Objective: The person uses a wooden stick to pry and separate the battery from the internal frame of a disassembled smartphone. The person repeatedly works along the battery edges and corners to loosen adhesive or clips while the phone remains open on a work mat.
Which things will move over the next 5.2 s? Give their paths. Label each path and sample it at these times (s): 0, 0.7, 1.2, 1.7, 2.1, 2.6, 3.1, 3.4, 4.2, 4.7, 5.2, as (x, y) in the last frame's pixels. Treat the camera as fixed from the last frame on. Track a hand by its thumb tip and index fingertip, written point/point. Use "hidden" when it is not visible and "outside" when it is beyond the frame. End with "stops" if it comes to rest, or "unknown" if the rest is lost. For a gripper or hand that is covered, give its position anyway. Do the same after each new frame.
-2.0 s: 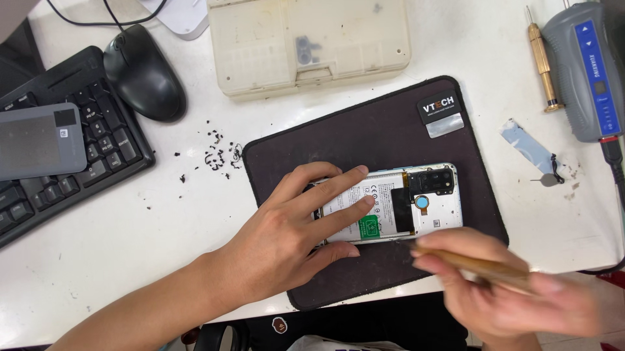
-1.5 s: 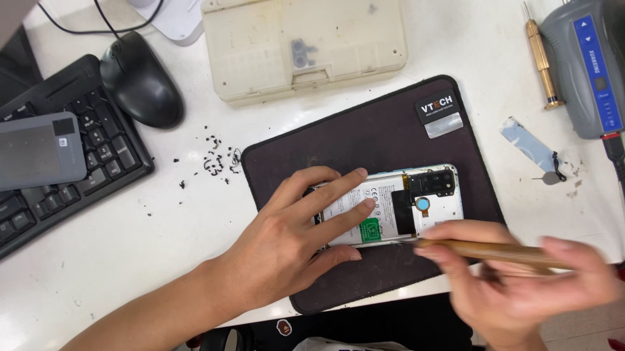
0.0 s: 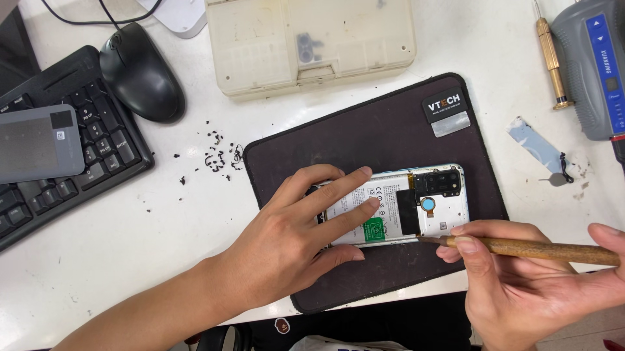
wooden-handled pry tool: (522, 249) (524, 251) (501, 247) (519, 244) (513, 241) (508, 245) (494, 247) (493, 250) (473, 249) (485, 246) (490, 248)
right hand: (472, 225)/(574, 218) (471, 222)/(569, 220) (452, 227)/(541, 218) (465, 219)/(560, 205) (465, 220)/(562, 204) (456, 225)/(543, 213) (443, 228)/(526, 219) (439, 228)/(520, 220) (426, 237)/(511, 231) (440, 227)/(529, 216) (443, 227)/(532, 216)

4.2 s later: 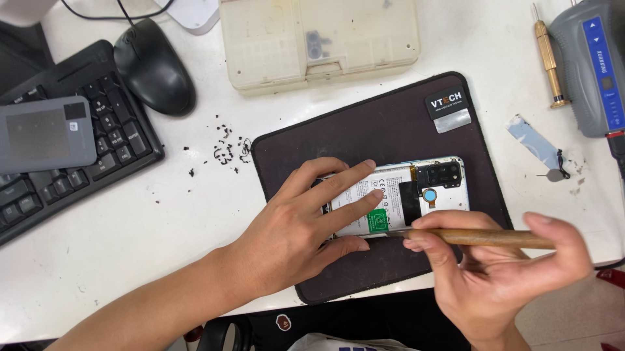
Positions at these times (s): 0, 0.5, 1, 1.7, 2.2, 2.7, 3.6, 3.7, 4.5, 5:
wooden-handled pry tool: (476, 237) (486, 234) (491, 236) (490, 234) (493, 237) (474, 251) (493, 244) (491, 242) (532, 241) (486, 239)
right hand: (430, 228)/(511, 218) (443, 218)/(528, 205) (446, 218)/(531, 205) (446, 217)/(530, 205) (444, 217)/(529, 209) (429, 230)/(505, 231) (434, 224)/(522, 215) (436, 224)/(520, 211) (478, 222)/(561, 204) (438, 227)/(516, 210)

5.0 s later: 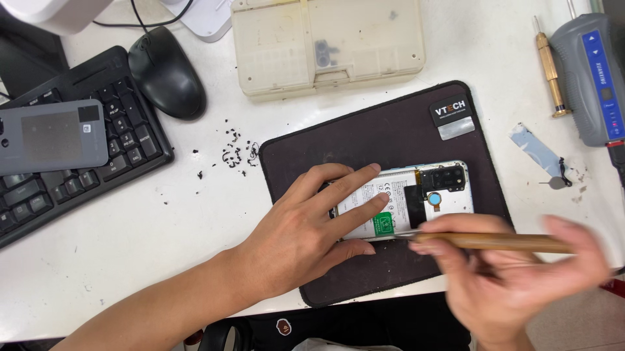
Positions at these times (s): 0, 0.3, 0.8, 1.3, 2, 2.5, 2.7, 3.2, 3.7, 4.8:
wooden-handled pry tool: (488, 241) (548, 251) (552, 240) (549, 244) (539, 264) (564, 237) (544, 232) (529, 232) (506, 230) (511, 224)
opened smartphone with exposed battery: (400, 202) (402, 185) (413, 187) (413, 187) (413, 187) (413, 187) (418, 188) (418, 186) (413, 185) (413, 186)
left hand: (365, 256)/(383, 202) (387, 260)/(402, 201) (327, 337)/(328, 257) (357, 344)/(352, 251) (436, 299)/(425, 257) (359, 244)/(376, 193) (372, 239)/(387, 177) (356, 250)/(377, 186) stops
right hand: (441, 230)/(517, 212) (542, 238)/(544, 239) (532, 230)/(597, 182) (527, 228)/(605, 179) (478, 246)/(623, 226) (505, 216)/outside (490, 208)/(617, 189) (479, 206)/(581, 200) (461, 206)/(556, 203) (463, 203)/(552, 195)

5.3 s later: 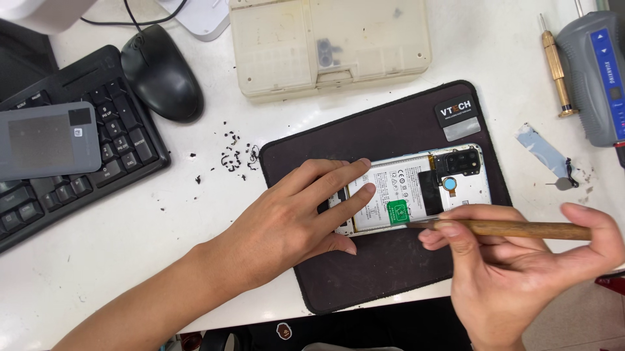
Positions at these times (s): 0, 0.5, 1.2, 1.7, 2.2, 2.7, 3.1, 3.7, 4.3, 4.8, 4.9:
wooden-handled pry tool: (501, 228) (498, 224) (497, 223) (517, 223) (502, 225) (485, 228) (492, 232) (500, 227) (488, 226) (489, 224) (484, 223)
right hand: (453, 209)/(538, 200) (453, 206)/(543, 192) (456, 206)/(546, 188) (468, 206)/(562, 190) (462, 209)/(555, 191) (439, 217)/(519, 197) (443, 214)/(535, 193) (449, 210)/(544, 191) (445, 209)/(538, 190) stops

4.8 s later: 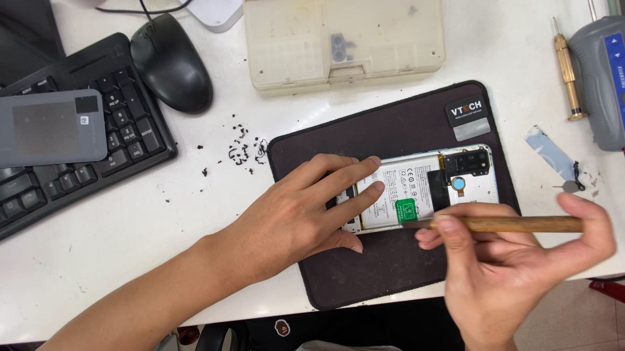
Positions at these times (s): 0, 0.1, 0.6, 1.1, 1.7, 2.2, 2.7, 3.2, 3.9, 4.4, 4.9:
wooden-handled pry tool: (494, 224) (489, 223) (503, 225) (500, 226) (484, 227) (497, 239) (459, 247) (479, 241) (489, 234) (498, 231) (497, 232)
right hand: (450, 208)/(545, 189) (450, 210)/(543, 190) (453, 204)/(550, 186) (450, 210)/(543, 193) (443, 213)/(531, 195) (445, 216)/(532, 211) (411, 231)/(494, 229) (418, 223)/(505, 218) (428, 217)/(515, 202) (452, 218)/(545, 202) (446, 211)/(539, 196)

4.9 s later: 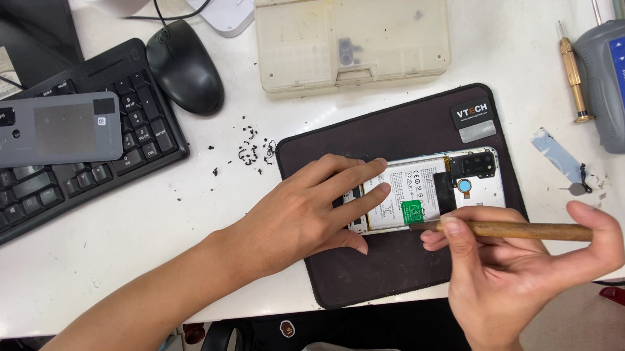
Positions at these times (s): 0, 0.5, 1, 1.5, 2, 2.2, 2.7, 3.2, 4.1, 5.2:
wooden-handled pry tool: (503, 229) (499, 224) (490, 224) (502, 229) (498, 226) (510, 227) (509, 224) (492, 226) (509, 242) outside
left hand: (360, 256)/(389, 192) (362, 258)/(391, 193) (359, 258)/(388, 193) (359, 259)/(388, 193) (360, 260)/(388, 196) (360, 260)/(389, 196) (360, 258)/(388, 194) (360, 259)/(388, 195) (360, 260)/(389, 196) (372, 243)/(387, 185)
right hand: (453, 210)/(543, 194) (454, 212)/(545, 192) (443, 211)/(531, 190) (452, 212)/(544, 196) (453, 212)/(543, 192) (459, 209)/(552, 190) (458, 210)/(548, 189) (448, 211)/(542, 191) (448, 222)/(547, 209) (596, 227)/(596, 233)

